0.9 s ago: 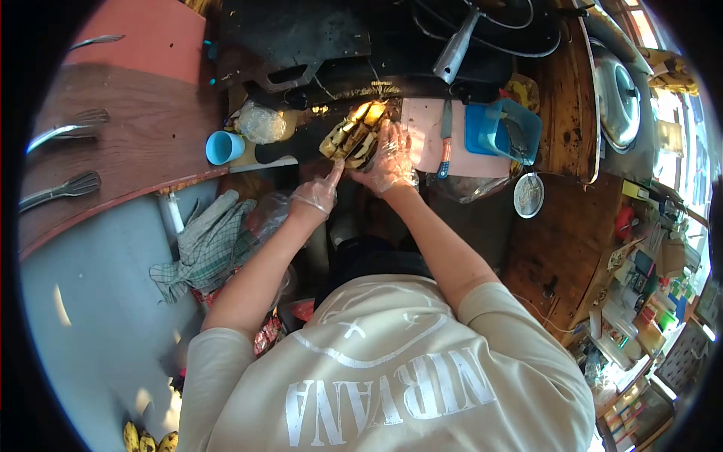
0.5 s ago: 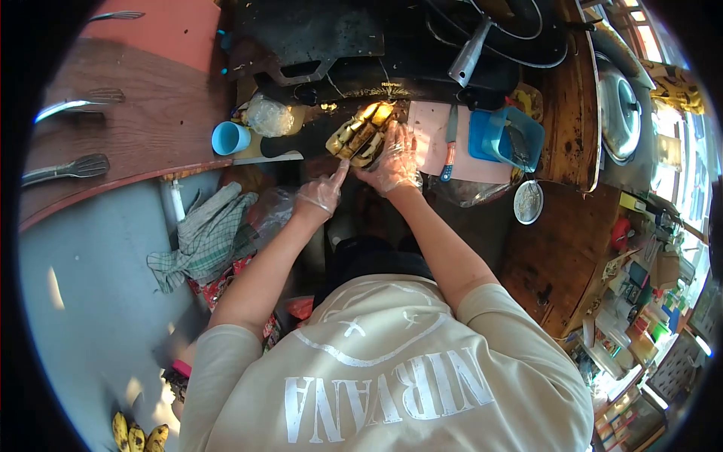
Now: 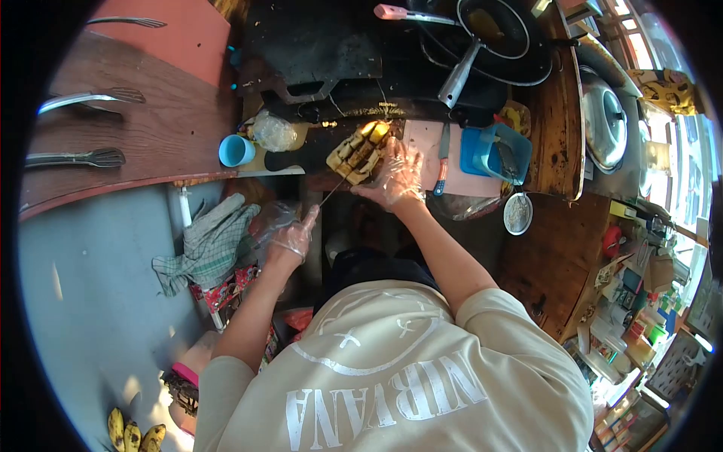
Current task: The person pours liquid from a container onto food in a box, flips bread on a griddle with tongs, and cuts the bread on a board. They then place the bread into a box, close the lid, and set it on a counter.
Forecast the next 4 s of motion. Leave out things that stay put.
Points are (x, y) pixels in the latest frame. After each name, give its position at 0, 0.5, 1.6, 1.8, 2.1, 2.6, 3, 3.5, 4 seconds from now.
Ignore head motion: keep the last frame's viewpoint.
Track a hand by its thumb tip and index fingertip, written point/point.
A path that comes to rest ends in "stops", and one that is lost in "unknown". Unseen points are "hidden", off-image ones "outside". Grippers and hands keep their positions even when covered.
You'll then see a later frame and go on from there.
kitchen knife: (330, 195) (322, 197) (430, 154) (442, 155) (438, 171) stops
empty brown cardboard food box: hidden hidden (658, 275) (658, 275) (658, 275) (658, 275) (657, 276) (652, 297) (622, 310)
left hand: (304, 231)/(316, 208) (307, 237)/(308, 213) (431, 178)/(432, 156) (434, 185)/(434, 161) (495, 216)/(492, 205) (586, 302)/(590, 297) (600, 285)/(601, 276) (628, 280)/(631, 272) (646, 315)/(650, 305)
right hand: (364, 183)/(396, 137) (388, 134)/(386, 124) (516, 322)/(513, 319) (526, 330)/(522, 328) (567, 326)/(561, 323) (618, 313)/(614, 316) (658, 293)/(647, 291) (641, 314)/(641, 310) (621, 330)/(628, 322)

